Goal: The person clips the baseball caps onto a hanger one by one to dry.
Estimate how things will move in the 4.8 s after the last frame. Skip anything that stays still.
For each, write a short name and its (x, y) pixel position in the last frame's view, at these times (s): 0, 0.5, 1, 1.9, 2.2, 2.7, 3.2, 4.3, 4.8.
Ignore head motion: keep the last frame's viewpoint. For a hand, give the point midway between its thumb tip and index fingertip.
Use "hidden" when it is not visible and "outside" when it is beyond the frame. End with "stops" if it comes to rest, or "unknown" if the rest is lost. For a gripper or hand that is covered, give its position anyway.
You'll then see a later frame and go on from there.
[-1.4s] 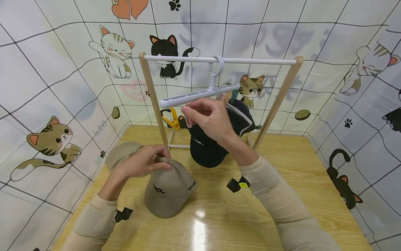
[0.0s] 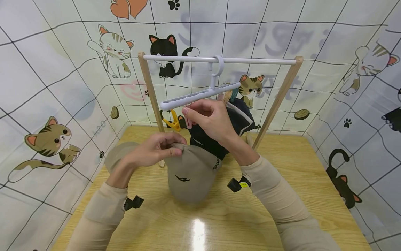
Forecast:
beige baseball cap with black SPORT logo: (191, 172) (197, 164) (198, 157) (196, 155) (197, 152) (198, 153) (198, 151) (197, 148) (195, 147)
left hand: (187, 150) (188, 142) (187, 137) (184, 133) (186, 132) (187, 130) (188, 127) (186, 125) (183, 123)

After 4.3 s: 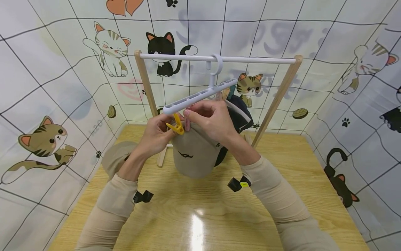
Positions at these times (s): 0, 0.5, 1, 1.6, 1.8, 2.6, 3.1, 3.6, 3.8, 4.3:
beige baseball cap with black SPORT logo: (195, 150) (193, 149) (192, 148) (179, 155) stops
left hand: (184, 125) (181, 123) (181, 121) (170, 125) (162, 128) (134, 146) (129, 152) stops
right hand: (189, 113) (186, 114) (186, 114) (188, 116) (190, 117) (188, 122) (177, 124) (166, 120) (163, 117) (160, 114)

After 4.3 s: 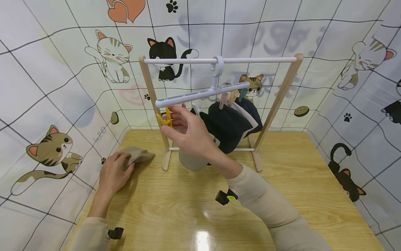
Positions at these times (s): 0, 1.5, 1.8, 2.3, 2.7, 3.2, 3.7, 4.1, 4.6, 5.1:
plain khaki baseball cap: (132, 158) (141, 177) (148, 178) (164, 185) (166, 188) (172, 195) (179, 190) (183, 179) (189, 170) (189, 165)
left hand: (134, 160) (139, 159) (144, 160) (149, 160) (153, 162) (162, 164) (168, 162) (172, 155) (173, 149) (173, 147)
right hand: (167, 118) (170, 121) (172, 122) (172, 123) stops

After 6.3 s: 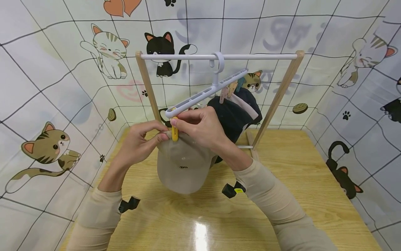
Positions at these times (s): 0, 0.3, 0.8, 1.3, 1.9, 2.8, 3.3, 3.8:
plain khaki baseball cap: (184, 162) (184, 161) (185, 157) (184, 153) (183, 147) (181, 141) (180, 140) (175, 133)
left hand: (172, 137) (172, 136) (171, 131) (168, 129) (169, 123) (169, 115) (168, 113) (165, 105)
right hand: (174, 121) (174, 123) (173, 123) (178, 123) (217, 123) (255, 94) (254, 95) (251, 100)

